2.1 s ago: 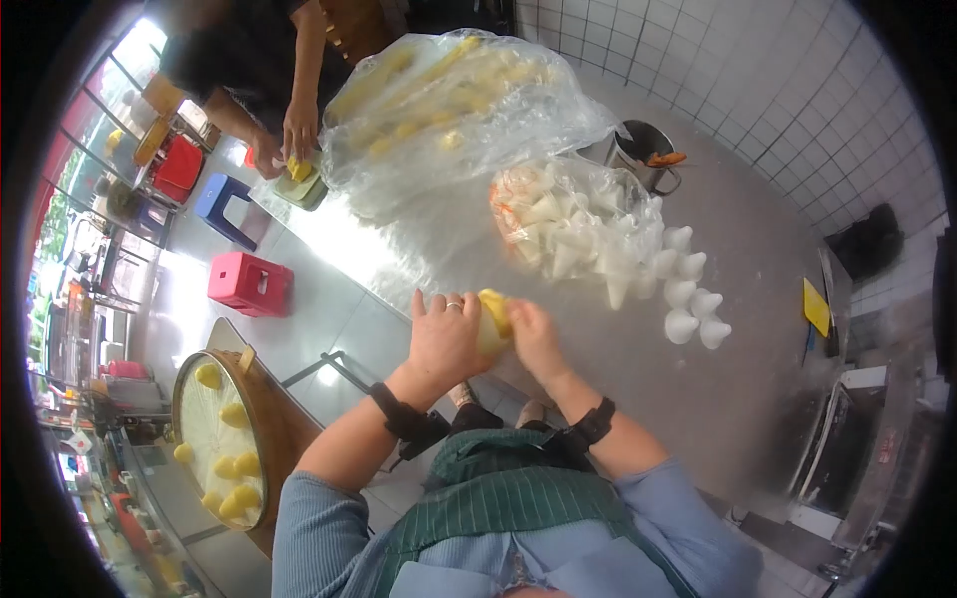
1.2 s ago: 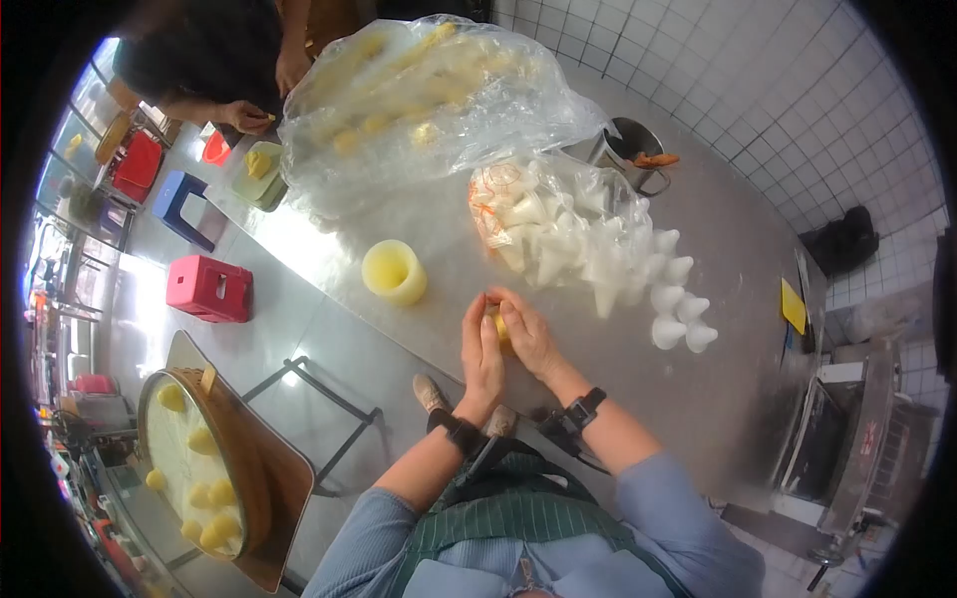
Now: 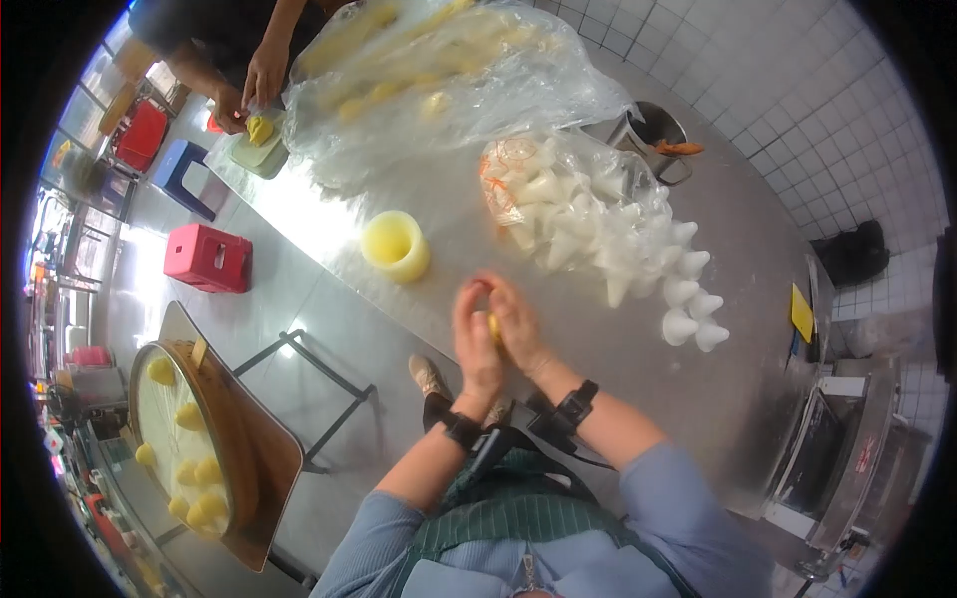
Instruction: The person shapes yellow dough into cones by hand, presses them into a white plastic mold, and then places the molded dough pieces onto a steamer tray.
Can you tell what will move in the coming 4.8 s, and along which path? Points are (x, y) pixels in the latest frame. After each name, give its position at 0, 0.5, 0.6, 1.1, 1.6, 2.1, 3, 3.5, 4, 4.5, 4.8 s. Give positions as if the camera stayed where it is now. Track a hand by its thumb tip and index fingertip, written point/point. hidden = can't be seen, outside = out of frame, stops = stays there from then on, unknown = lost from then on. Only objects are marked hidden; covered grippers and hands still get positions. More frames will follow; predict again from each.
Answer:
yellow dough piece: (493, 326) (494, 339) (492, 342) (481, 342) (281, 471) (260, 539) (192, 515) (181, 519) (169, 532) (173, 529) (162, 509)
left hand: (476, 315)/(470, 285) (469, 326)/(462, 296) (473, 328)/(464, 298) (424, 354)/(419, 333) (254, 450)/(279, 431) (230, 521)/(245, 509) (171, 502)/(175, 492) (179, 514)/(169, 494) (153, 526)/(149, 509) (167, 520)/(164, 502) (163, 507)/(159, 492)
right hand: (504, 294)/(492, 276) (512, 321)/(495, 301) (500, 311)/(485, 291) (468, 366)/(473, 317) (274, 472)/(252, 439) (223, 528)/(223, 517) (167, 459)/(164, 452) (201, 527)/(161, 506) (159, 518)/(147, 508) (178, 540)/(156, 537) (161, 518)/(149, 511)

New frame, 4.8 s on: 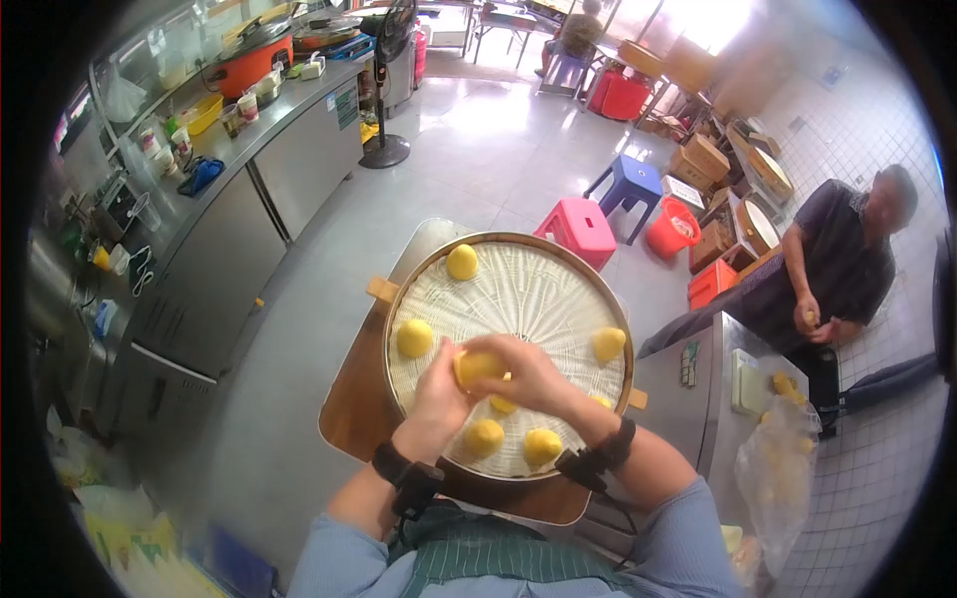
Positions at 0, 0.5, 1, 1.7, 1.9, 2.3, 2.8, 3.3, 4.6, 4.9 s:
yellow dough piece: (478, 369) (505, 259) (512, 254) stops
left hand: (454, 346)/(478, 340) (296, 396)/(309, 387) (382, 346)/(397, 335) (717, 474)/(711, 474) (732, 454)/(725, 452) (745, 424)/(746, 423) (751, 421)/(755, 417) (735, 423)/(737, 417) (751, 452)/(750, 448) (757, 457)/(758, 456)
right hand: (477, 379)/(473, 342) (499, 264)/(508, 244) (637, 309)/(645, 292) (750, 503)/(747, 501) (746, 512)/(745, 506) (745, 548)/(743, 542) (741, 552)/(737, 547) (743, 560)/(740, 555) (743, 554)/(739, 550) (746, 547)/(742, 544)

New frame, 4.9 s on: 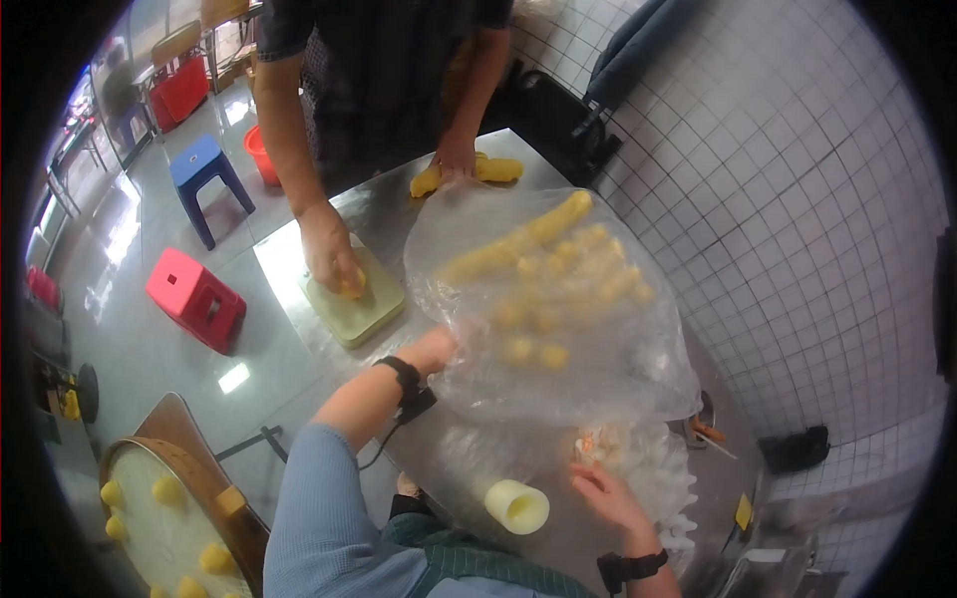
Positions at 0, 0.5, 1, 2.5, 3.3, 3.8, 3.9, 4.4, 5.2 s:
pale yellow mold cup: (517, 505) (517, 505) (517, 505) (539, 517) (521, 517) stops
yellow dough piece: hidden (469, 438) (543, 504) hidden (530, 520) (530, 520) (530, 520) (525, 506) (522, 511)
white plastic cone: hidden hidden hidden (658, 545) (577, 542) (543, 510) (542, 499) (555, 503) (528, 503)
left hand: (477, 342)/(484, 333) (474, 444)/(462, 411) (503, 520)/(501, 500) (559, 492)/(551, 480) (576, 542)/(569, 533) (539, 502)/(536, 499) (523, 501)/(516, 484) (514, 514)/(506, 485) (518, 516)/(509, 489)
right hand: (576, 481)/(573, 467) (534, 503)/(541, 447) (549, 515)/(550, 482) (657, 548)/(668, 539) (597, 529)/(573, 520) (549, 502)/(543, 487) (550, 496)/(544, 481) (556, 504)/(552, 487) (534, 503)/(530, 483)

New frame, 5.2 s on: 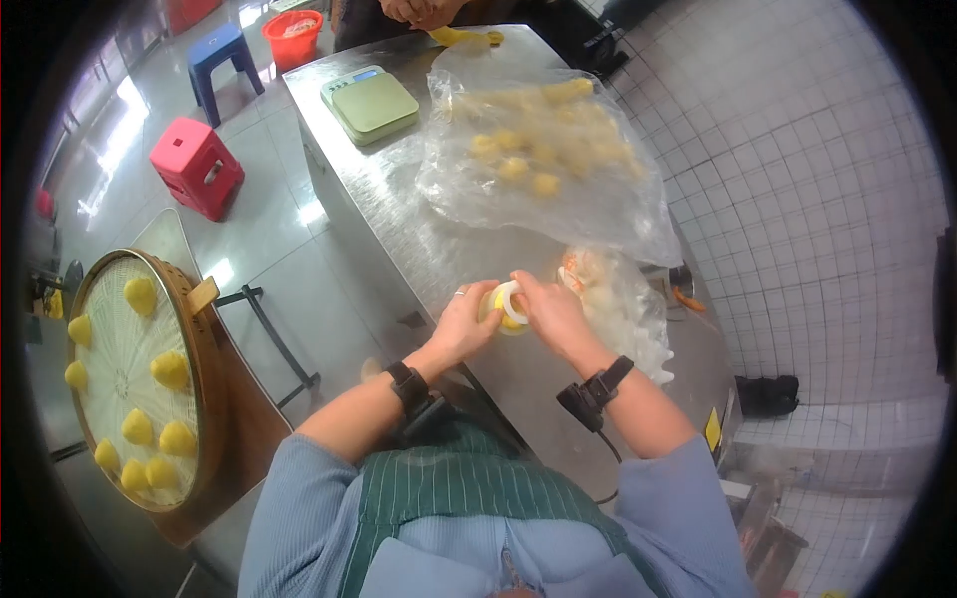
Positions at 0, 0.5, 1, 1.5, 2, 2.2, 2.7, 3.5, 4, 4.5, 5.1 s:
pale yellow mold cup: (507, 311) (500, 312) (495, 322) (495, 323) (499, 323) (498, 316) (506, 318) (535, 366) (492, 319) (488, 277) (488, 277)
yellow dough piece: (505, 311) (503, 312) (501, 316) (499, 319) (497, 323) (496, 317) (506, 316) (544, 357) (550, 344) (525, 372) (525, 372)
left hand: (501, 313)/(494, 287) (514, 337)/(501, 278) (509, 337)/(503, 287) (511, 335)/(509, 289) (515, 339)/(512, 302) (514, 332)/(511, 280) (520, 340)/(511, 293) (547, 395)/(547, 344) (497, 349)/(488, 288) (487, 346)/(477, 318) (525, 362)/(521, 337)
right hand: (520, 298)/(516, 278) (507, 254)/(508, 238) (490, 269)/(478, 246) (500, 271)/(497, 252) (501, 273)/(502, 253) (508, 265)/(505, 251) (512, 255)/(505, 243) (549, 382)/(551, 375) (576, 337)/(553, 332) (572, 355)/(567, 340) (547, 356)/(539, 333)

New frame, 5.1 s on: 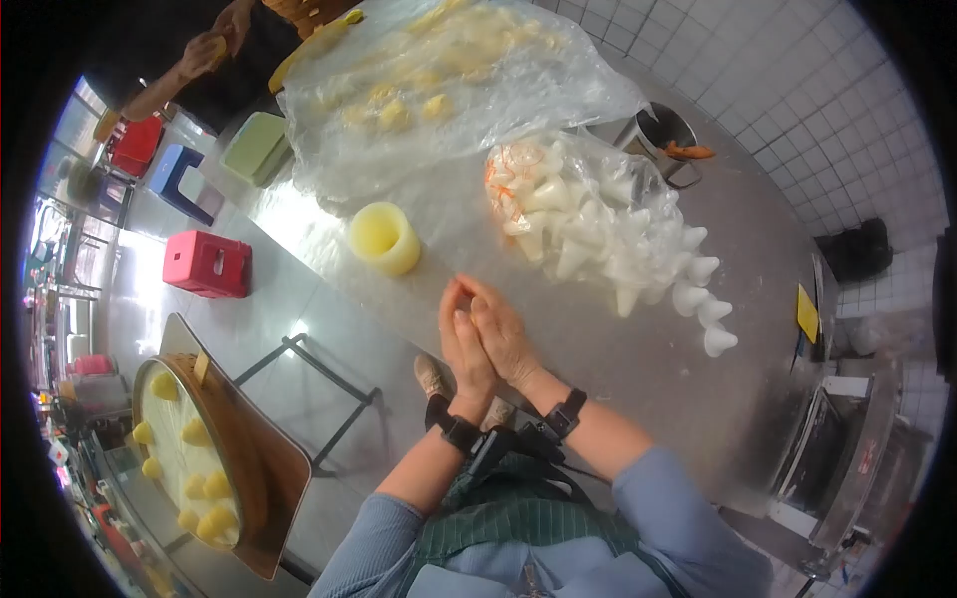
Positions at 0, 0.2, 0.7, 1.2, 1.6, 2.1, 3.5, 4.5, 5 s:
yellow dough piece: (486, 326) (486, 326) (482, 331) (488, 345) (480, 351) (380, 393) (192, 506) (226, 478) (224, 474)
left hand: (461, 315)/(456, 286) (442, 313)/(440, 284) (465, 325)/(461, 297) (444, 332)/(442, 301) (412, 330)/(417, 300) (334, 378)/(371, 351) (174, 481)/(174, 464) (200, 457)/(207, 445) (200, 458)/(203, 446)
right hand: (482, 299)/(474, 274) (512, 300)/(495, 280) (492, 298)/(479, 275) (500, 318)/(481, 296) (503, 321)/(493, 294) (371, 426)/(360, 365) (172, 507)/(152, 486) (188, 472)/(191, 476) (188, 457)/(195, 460)

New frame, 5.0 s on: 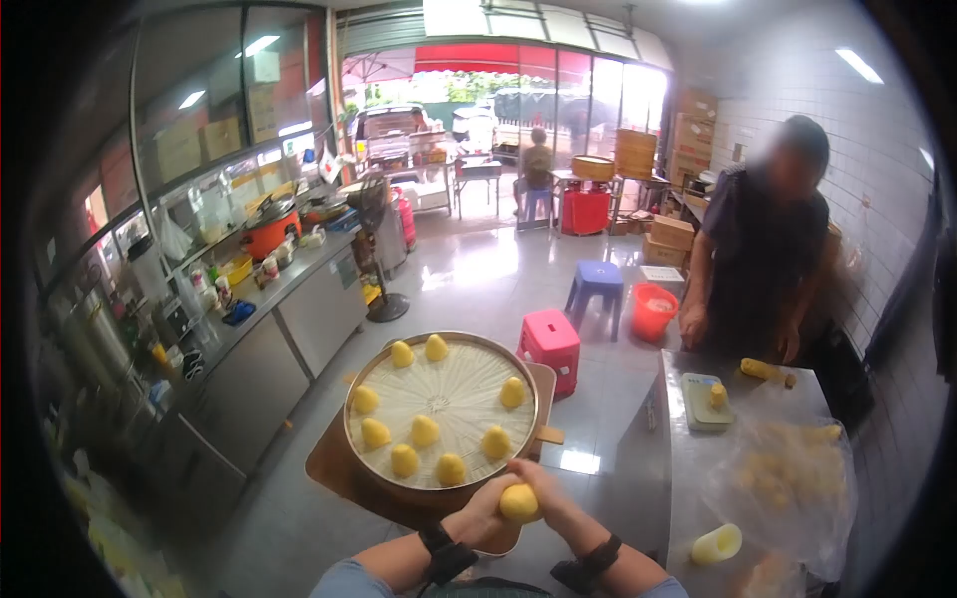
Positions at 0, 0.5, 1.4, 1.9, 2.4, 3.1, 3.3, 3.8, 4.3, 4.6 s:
yellow dough piece: (519, 502) (472, 455) (414, 455) (440, 446) (433, 449) (425, 453) (419, 468) (470, 358) stops
left hand: (524, 475)/(535, 476) (451, 434)/(477, 436) (408, 431)/(431, 428) (428, 427)/(453, 421) (457, 447)/(469, 435) (412, 428)/(431, 430) (413, 442)/(431, 444) (337, 431)/(349, 431) (362, 416)/(373, 417) (484, 431)/(495, 434)
right hand: (521, 462)/(506, 462) (456, 464)/(467, 424) (395, 465)/(400, 421) (417, 449)/(426, 420) (419, 460)/(419, 448) (431, 451)/(423, 415) (428, 482)/(403, 449) (471, 363)/(470, 346) (500, 354)/(505, 332) (668, 453)/(677, 444)

